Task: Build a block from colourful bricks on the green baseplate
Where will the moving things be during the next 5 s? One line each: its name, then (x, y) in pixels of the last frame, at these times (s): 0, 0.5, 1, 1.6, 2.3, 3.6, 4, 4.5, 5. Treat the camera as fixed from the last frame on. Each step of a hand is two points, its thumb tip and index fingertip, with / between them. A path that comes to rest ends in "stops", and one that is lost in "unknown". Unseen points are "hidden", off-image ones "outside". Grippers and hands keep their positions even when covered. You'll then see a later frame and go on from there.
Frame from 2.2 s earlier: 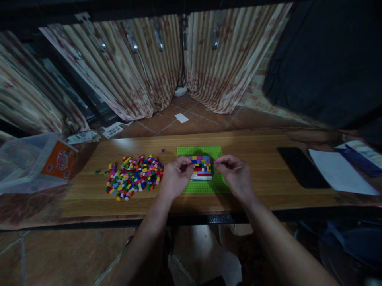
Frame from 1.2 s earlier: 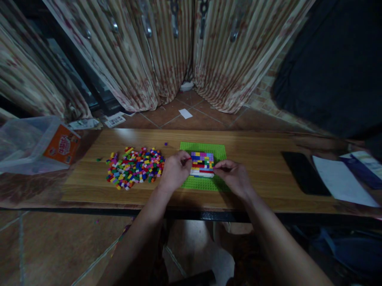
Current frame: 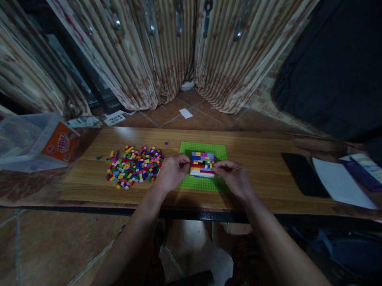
pile of loose colourful bricks: (135, 166) (135, 166) (135, 166) (135, 166) (135, 166) (135, 166) (135, 170) (145, 169) (144, 168)
left hand: (188, 165)/(191, 166) (188, 166)/(192, 167) (187, 167)/(191, 168) (187, 167)/(192, 168) (187, 168)/(191, 168) (96, 153)/(97, 150) (110, 157)/(106, 152) (129, 157)/(127, 154) (116, 155)/(120, 150)
right hand: (212, 167)/(213, 167) (213, 169)/(212, 168) (213, 169)/(212, 168) (216, 162)/(216, 163) (211, 163)/(212, 165) (201, 180)/(194, 175) (153, 183)/(157, 165) (149, 160)/(160, 148) (152, 142)/(157, 140)

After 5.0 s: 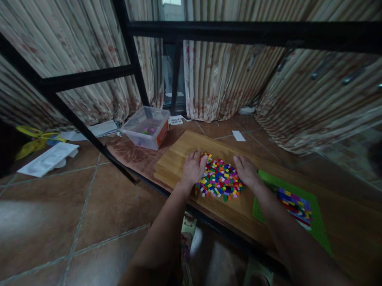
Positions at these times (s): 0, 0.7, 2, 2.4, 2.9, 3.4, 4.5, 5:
small yellow brick: hidden hidden hidden (261, 187) (297, 199) (294, 207) hidden hidden
small lilac brick: hidden hidden hidden (252, 181) (273, 189) (268, 188) (269, 193) (268, 194)
left hand: (206, 156)/(203, 152) (208, 152)/(208, 150) (213, 149)/(211, 146) (267, 189)/(259, 190) (287, 197)/(278, 196) (282, 195)/(273, 195) (277, 199)/(275, 199) (276, 199)/(274, 201)
right hand: (235, 157)/(233, 156) (217, 178)/(218, 168) (233, 185)/(228, 185) (264, 191)/(260, 187) (304, 201)/(293, 198) (300, 208)/(288, 207) (284, 203)/(277, 205) (283, 201)/(277, 208)

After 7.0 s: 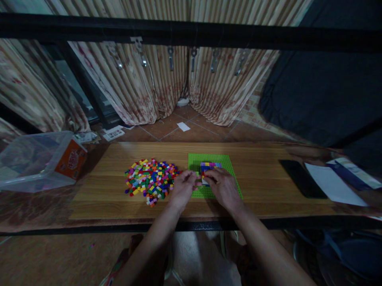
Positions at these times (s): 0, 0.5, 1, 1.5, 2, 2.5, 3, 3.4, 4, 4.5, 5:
left hand: (199, 173)/(198, 176) (199, 173)/(198, 177) (199, 173)/(198, 177) (198, 172)/(199, 174) (207, 175)/(205, 176) (206, 175)/(204, 178) (199, 173)/(196, 176) (200, 173)/(196, 175) (200, 173)/(196, 176) (201, 174)/(197, 177) (205, 177)/(203, 177)
right hand: (205, 177)/(203, 178) (211, 176)/(206, 177) (209, 180)/(202, 180) (210, 177)/(204, 176) (207, 175)/(206, 173) (211, 175)/(210, 172) (212, 177)/(206, 178) (210, 177)/(206, 175) (209, 172)/(210, 168) (208, 173)/(208, 171) (203, 175)/(199, 174)

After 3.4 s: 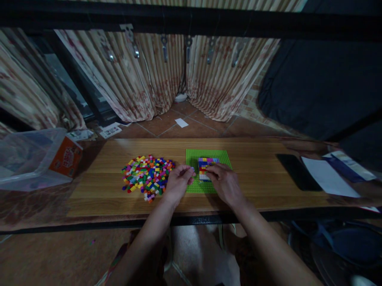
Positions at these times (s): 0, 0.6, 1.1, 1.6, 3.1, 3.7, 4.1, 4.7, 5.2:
left hand: (197, 168)/(193, 171) (197, 168)/(193, 172) (198, 169)/(195, 172) (202, 172)/(201, 172) (197, 174)/(196, 172) (198, 175)/(199, 173) (198, 176)/(200, 175) (150, 160)/(150, 159) (110, 163)/(112, 164)
right hand: (207, 172)/(203, 171) (206, 167)/(207, 164) (206, 168)/(205, 166) (199, 171)/(196, 169) (217, 167)/(215, 167) (210, 167)/(216, 163) (210, 168)/(215, 163) (172, 200)/(168, 197) (144, 213)/(138, 206)

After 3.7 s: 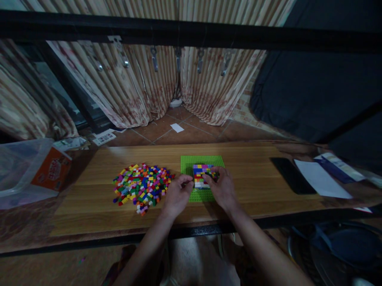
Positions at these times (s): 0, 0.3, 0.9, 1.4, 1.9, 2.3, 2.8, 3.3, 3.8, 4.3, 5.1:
small dark green brick: hidden hidden hidden hidden hidden (150, 201) (160, 180) (178, 175) (211, 168) (210, 179) (216, 175)
left hand: (194, 183)/(195, 181) (194, 184)/(196, 183) (142, 170)/(143, 168) (99, 176)/(101, 176) (103, 175)/(106, 174) (107, 174)/(110, 174) (139, 173)/(143, 173) (178, 176)/(177, 174) (190, 174)/(187, 174) (190, 179)/(189, 179) (191, 180)/(191, 178)
right hand: (205, 174)/(211, 169) (205, 175)/(210, 170) (166, 211)/(162, 209) (137, 227)/(130, 220) (158, 207)/(155, 200) (150, 205)/(153, 199) (162, 177)/(161, 182) (181, 175)/(178, 177) (213, 169)/(209, 170) (213, 179)/(210, 181) (217, 174)/(218, 177)

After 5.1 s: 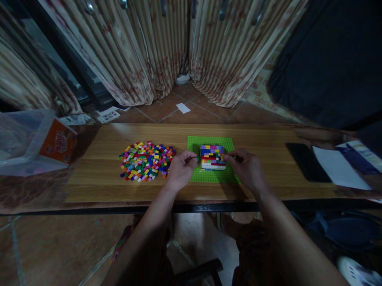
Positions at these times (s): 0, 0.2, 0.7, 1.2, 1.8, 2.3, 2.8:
left hand: (197, 160)/(197, 159) (198, 161)/(198, 159) (198, 161)/(199, 159) (206, 158)/(203, 156) (210, 156)/(207, 156) (201, 160)/(200, 158) (200, 161)/(201, 159)
right hand: (225, 156)/(225, 159) (220, 157)/(223, 158) (215, 158)/(224, 159) (225, 152)/(223, 154) (223, 156)/(221, 156) (221, 160)/(217, 161) (222, 161)/(220, 159)

